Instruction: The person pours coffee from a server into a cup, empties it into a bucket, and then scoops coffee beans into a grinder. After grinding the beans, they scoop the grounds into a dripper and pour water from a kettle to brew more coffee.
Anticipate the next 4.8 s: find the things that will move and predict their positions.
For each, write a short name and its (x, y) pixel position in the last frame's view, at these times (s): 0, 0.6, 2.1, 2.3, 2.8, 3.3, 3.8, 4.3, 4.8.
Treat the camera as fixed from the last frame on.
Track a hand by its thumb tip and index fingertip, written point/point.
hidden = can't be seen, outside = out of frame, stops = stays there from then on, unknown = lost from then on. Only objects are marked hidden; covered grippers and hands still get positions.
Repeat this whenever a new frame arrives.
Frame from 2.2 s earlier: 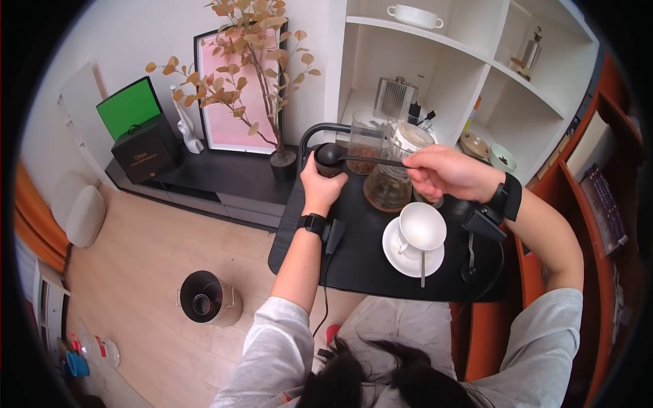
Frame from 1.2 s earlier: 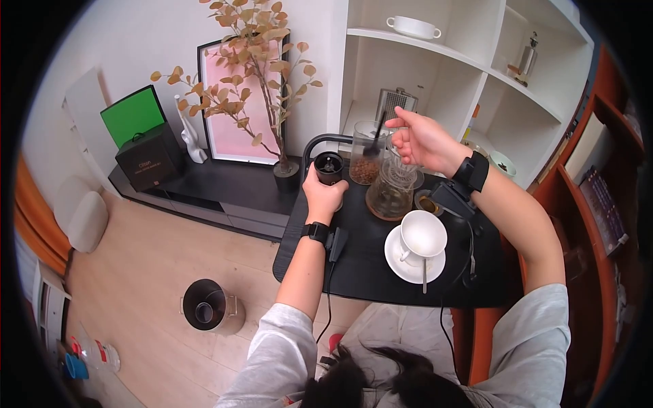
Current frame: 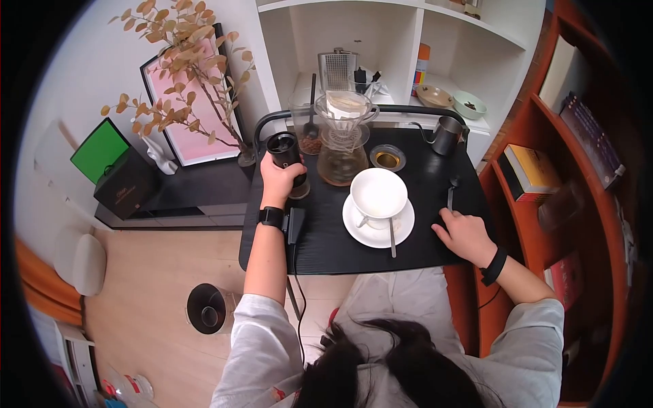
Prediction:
black coffee grinder body: (287, 155) (291, 159) (337, 229) (343, 232) (347, 234) (349, 231) (331, 231) (320, 227) (302, 216)
grinder lid with crank handle: (450, 201) (447, 199) (379, 177) (378, 179) (379, 173) (388, 174) (410, 210) (397, 206) (367, 191)
small clear grounds cup: (298, 189) (300, 191) hidden hidden hidden hidden hidden hidden (325, 248)
left hand: (302, 166)/(293, 151) (306, 175)/(304, 161) (360, 230)/(345, 211) (356, 234)/(346, 218) (357, 236)/(349, 213) (357, 234)/(350, 216) (357, 226)/(342, 210) (349, 227)/(330, 205) (329, 225)/(316, 205)
right hand: (439, 227)/(448, 219) (447, 206)/(457, 214) (329, 198)/(351, 206) (331, 197)/(356, 206) (336, 203)/(361, 211) (348, 198)/(371, 207) (327, 213)/(352, 219) (318, 202)/(321, 201) (295, 190)/(289, 188)

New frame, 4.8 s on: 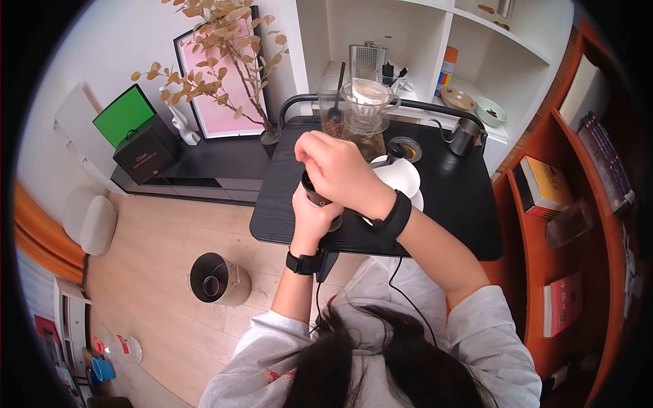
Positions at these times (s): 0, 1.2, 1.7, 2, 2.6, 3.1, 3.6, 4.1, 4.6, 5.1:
black coffee grinder body: (315, 189) (319, 191) (318, 196) (318, 197) (323, 190) (325, 202) (326, 221) (309, 255) (393, 272) (356, 274)
grinder lid with crank handle: (377, 164) (374, 139) (364, 144) (366, 146) (367, 148) (375, 161) (353, 209) (371, 260) (381, 349) (391, 260)
left hand: (339, 200)/(330, 180) (336, 204)/(330, 185) (338, 202)/(329, 176) (338, 202)/(330, 177) (349, 193)/(325, 166) (355, 202)/(324, 185) (354, 221)/(331, 200) (335, 258)/(324, 241) (396, 303)/(396, 280) (365, 278)/(356, 257)
right hand: (312, 158)/(307, 155) (304, 160)/(324, 154) (300, 168)/(314, 167) (302, 167)/(309, 168) (308, 172)/(316, 169) (312, 200)/(335, 185) (348, 236)/(359, 200) (403, 266)/(419, 263) (359, 368)/(382, 339) (427, 250)/(436, 253)

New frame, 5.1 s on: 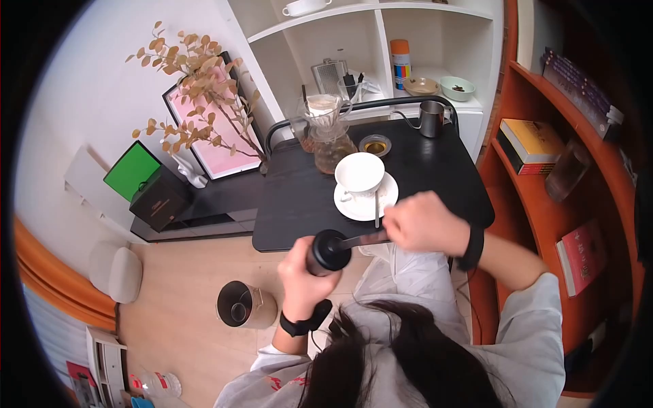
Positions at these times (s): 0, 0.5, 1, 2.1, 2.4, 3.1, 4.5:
black coffee grinder body: (325, 256) (374, 249) (336, 247) (295, 214) (298, 209) stops
grinder lid with crank handle: (359, 241) (362, 230) (365, 221) (286, 237) (297, 233) (330, 197) (273, 176)
left hand: (336, 259)/(321, 240) (367, 269)/(366, 251) (340, 256)/(330, 233) (315, 228)/(305, 211) (314, 219)/(302, 198) (328, 219)/(304, 199) (317, 224)/(282, 207)
right hand: (391, 225)/(403, 227) (346, 323)/(355, 312) (386, 193)/(394, 196) (306, 244)/(299, 199) (306, 242)/(304, 194) (306, 232)/(315, 192) (310, 232)/(315, 201)

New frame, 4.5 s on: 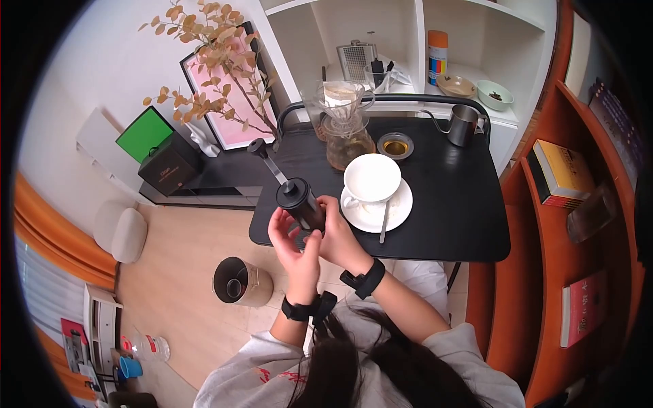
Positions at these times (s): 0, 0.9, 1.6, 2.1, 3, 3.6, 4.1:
black coffee grinder body: (303, 207) (302, 206) (302, 205) (302, 201) (277, 163) (302, 140) (309, 141)
grinder lid with crank handle: (274, 169) (258, 196) (255, 219) (262, 219) (240, 182) (275, 147) (280, 154)
left hand: (316, 232)/(280, 207) (326, 218)/(300, 202) (321, 224)/(302, 195) (322, 214)/(304, 200) (298, 168)/(279, 155) (316, 149)/(302, 135) (322, 152)/(309, 134)

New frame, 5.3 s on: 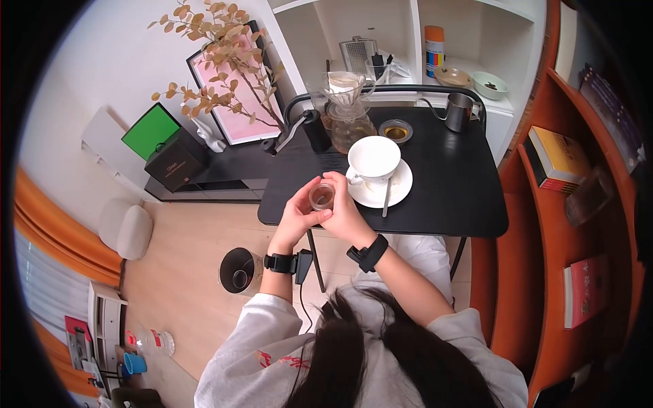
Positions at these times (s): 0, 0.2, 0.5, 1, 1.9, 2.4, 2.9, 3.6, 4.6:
small clear grounds cup: (322, 197) (322, 196) (322, 195) (303, 174) (322, 136) (323, 142) (325, 145) (321, 143) (317, 139)
long metal spoon: (388, 196) (388, 196) (388, 196) (388, 196) (388, 196) (388, 196) (385, 194) (415, 165) (329, 136)
left hand: (330, 213)/(319, 179) (331, 210)/(320, 177) (328, 207)/(319, 182) (316, 182)/(294, 163) (338, 145)/(321, 124) (336, 154)/(322, 128) (335, 159)/(328, 133) (331, 155)/(325, 127) (329, 149)/(318, 123)
right hand: (315, 211)/(326, 175) (315, 210)/(327, 174) (315, 210)/(329, 173) (316, 208)/(329, 173) (320, 206)/(328, 176) (320, 210)/(319, 199) (381, 219)/(380, 200) (427, 174)/(425, 168) (344, 137)/(332, 129)

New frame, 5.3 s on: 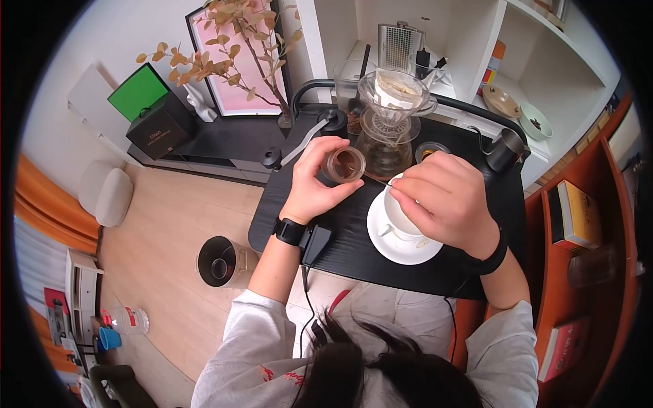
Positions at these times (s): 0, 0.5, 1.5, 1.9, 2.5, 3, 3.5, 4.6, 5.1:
long metal spoon: (375, 178) (377, 180) (375, 185) (377, 184) (424, 123) (446, 104) (451, 106) (451, 106) (440, 115)
right hand: (401, 193)/(408, 188) (401, 194)/(407, 188) (401, 203)/(407, 206) (406, 208)/(415, 212) (458, 166)/(466, 154) (487, 118)/(489, 118) (494, 114)/(496, 132) (491, 126)/(489, 123) (468, 159)/(467, 144)

